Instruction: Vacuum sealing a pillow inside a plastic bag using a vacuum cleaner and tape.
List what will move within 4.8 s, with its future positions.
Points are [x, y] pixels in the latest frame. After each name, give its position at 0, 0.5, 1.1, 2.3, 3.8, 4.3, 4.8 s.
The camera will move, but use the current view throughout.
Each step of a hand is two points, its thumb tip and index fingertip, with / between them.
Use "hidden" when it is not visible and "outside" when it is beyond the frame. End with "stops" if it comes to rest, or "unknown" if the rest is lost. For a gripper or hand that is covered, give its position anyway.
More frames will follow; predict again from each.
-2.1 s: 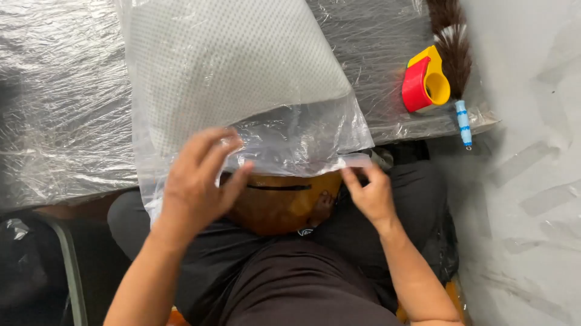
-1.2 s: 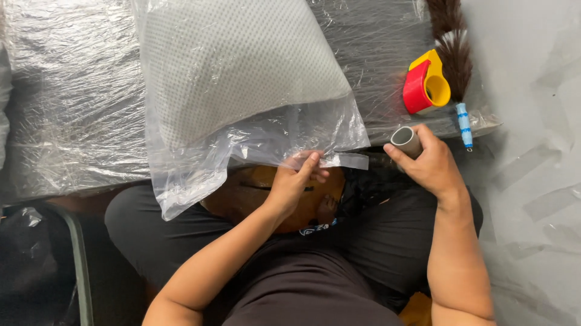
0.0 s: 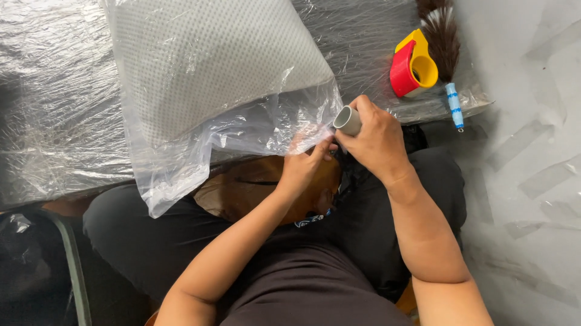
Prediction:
white pillow in clear plastic bag: [216, 71] [217, 74] [213, 61] [204, 65] [207, 67] [208, 65] [208, 57]
grey vacuum hose nozzle: [350, 123] [360, 116] [360, 120] [345, 141] [339, 137] [337, 134] [337, 131]
left hand: [331, 134]/[334, 142] [326, 134]/[325, 134] [334, 120]/[316, 110] [329, 119]/[319, 124] [321, 133]/[324, 141] [321, 131]/[325, 144] [318, 133]/[318, 138]
right hand: [335, 129]/[352, 115] [343, 122]/[364, 109] [340, 122]/[362, 111] [346, 148]/[362, 113] [335, 141]/[343, 106] [331, 137]/[341, 109] [332, 135]/[337, 107]

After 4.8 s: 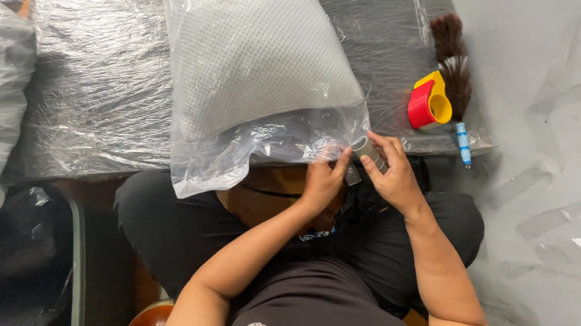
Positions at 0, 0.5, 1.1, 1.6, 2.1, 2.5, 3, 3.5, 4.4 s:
white pillow in clear plastic bag: [263, 77] [262, 78] [265, 85] [260, 87] [263, 81] [263, 77] [264, 72] [266, 72] [246, 75]
grey vacuum hose nozzle: [369, 153] [370, 157] [375, 162] [370, 161] [366, 167] [367, 173] [367, 173] [363, 171] [339, 176]
left hand: [349, 154]/[347, 159] [352, 148]/[346, 159] [351, 154]/[350, 172] [352, 157]/[354, 167] [366, 183]/[363, 156] [368, 179]/[369, 160] [369, 175]/[373, 156] [359, 169]/[367, 156] [335, 181]/[345, 180]
right hand: [360, 158]/[368, 133] [362, 158]/[368, 141] [363, 156]/[374, 149] [362, 152]/[377, 138] [355, 143]/[371, 140] [368, 127]/[375, 123] [359, 140]/[373, 121] [367, 131]/[362, 118] [331, 165]/[329, 150]

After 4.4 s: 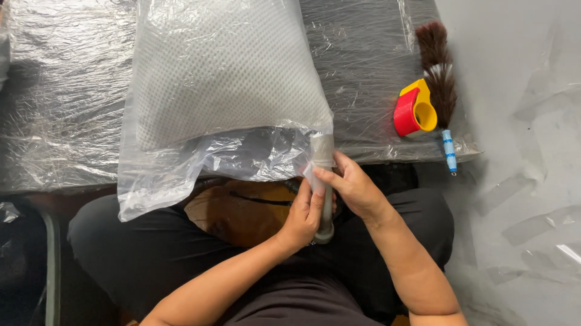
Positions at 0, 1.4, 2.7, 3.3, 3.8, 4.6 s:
white pillow in clear plastic bag: [227, 83] [219, 95] [217, 77] [213, 74] [219, 73] [226, 74]
grey vacuum hose nozzle: [323, 183] [312, 183] [299, 183] [297, 185] [304, 183] [309, 185]
left hand: [320, 189]/[329, 187] [308, 170]/[321, 192] [303, 173]/[301, 185] [305, 184]/[293, 180] [238, 168]/[255, 175] [203, 186]/[231, 189]
right hand: [315, 173]/[313, 158] [322, 160]/[306, 161] [310, 150]/[292, 158] [291, 166]/[295, 172] [292, 160]/[294, 173] [297, 151]/[308, 166]

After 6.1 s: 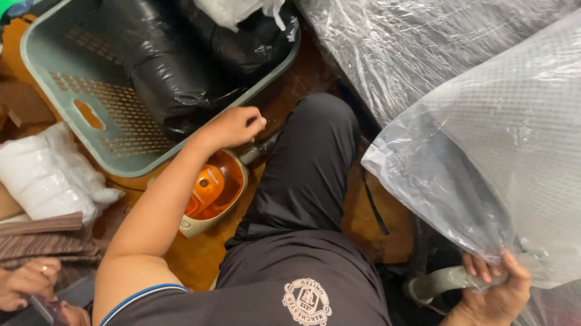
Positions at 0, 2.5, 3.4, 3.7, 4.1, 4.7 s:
white pillow in clear plastic bag: [517, 154] [558, 164] outside outside outside outside
grey vacuum hose nozzle: [472, 275] [465, 293] [492, 295] [495, 294] [481, 293] [476, 300]
left hand: [261, 123]/[255, 131] [216, 174]/[202, 176] outside outside outside outside/[537, 76]
right hand: [512, 257]/[508, 258] [485, 269]/[483, 282] [506, 267]/[504, 274] [504, 268]/[502, 273] [497, 266]/[496, 271] [499, 271]/[492, 294]

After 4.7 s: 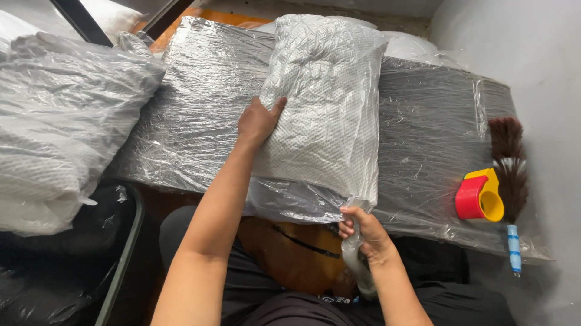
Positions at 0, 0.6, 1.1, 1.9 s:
left hand: [284, 97]/[262, 107] [327, 99]/[304, 71] [332, 105]/[309, 76] [333, 104]/[311, 80]
right hand: [343, 209]/[356, 225] [342, 215]/[346, 220] stops

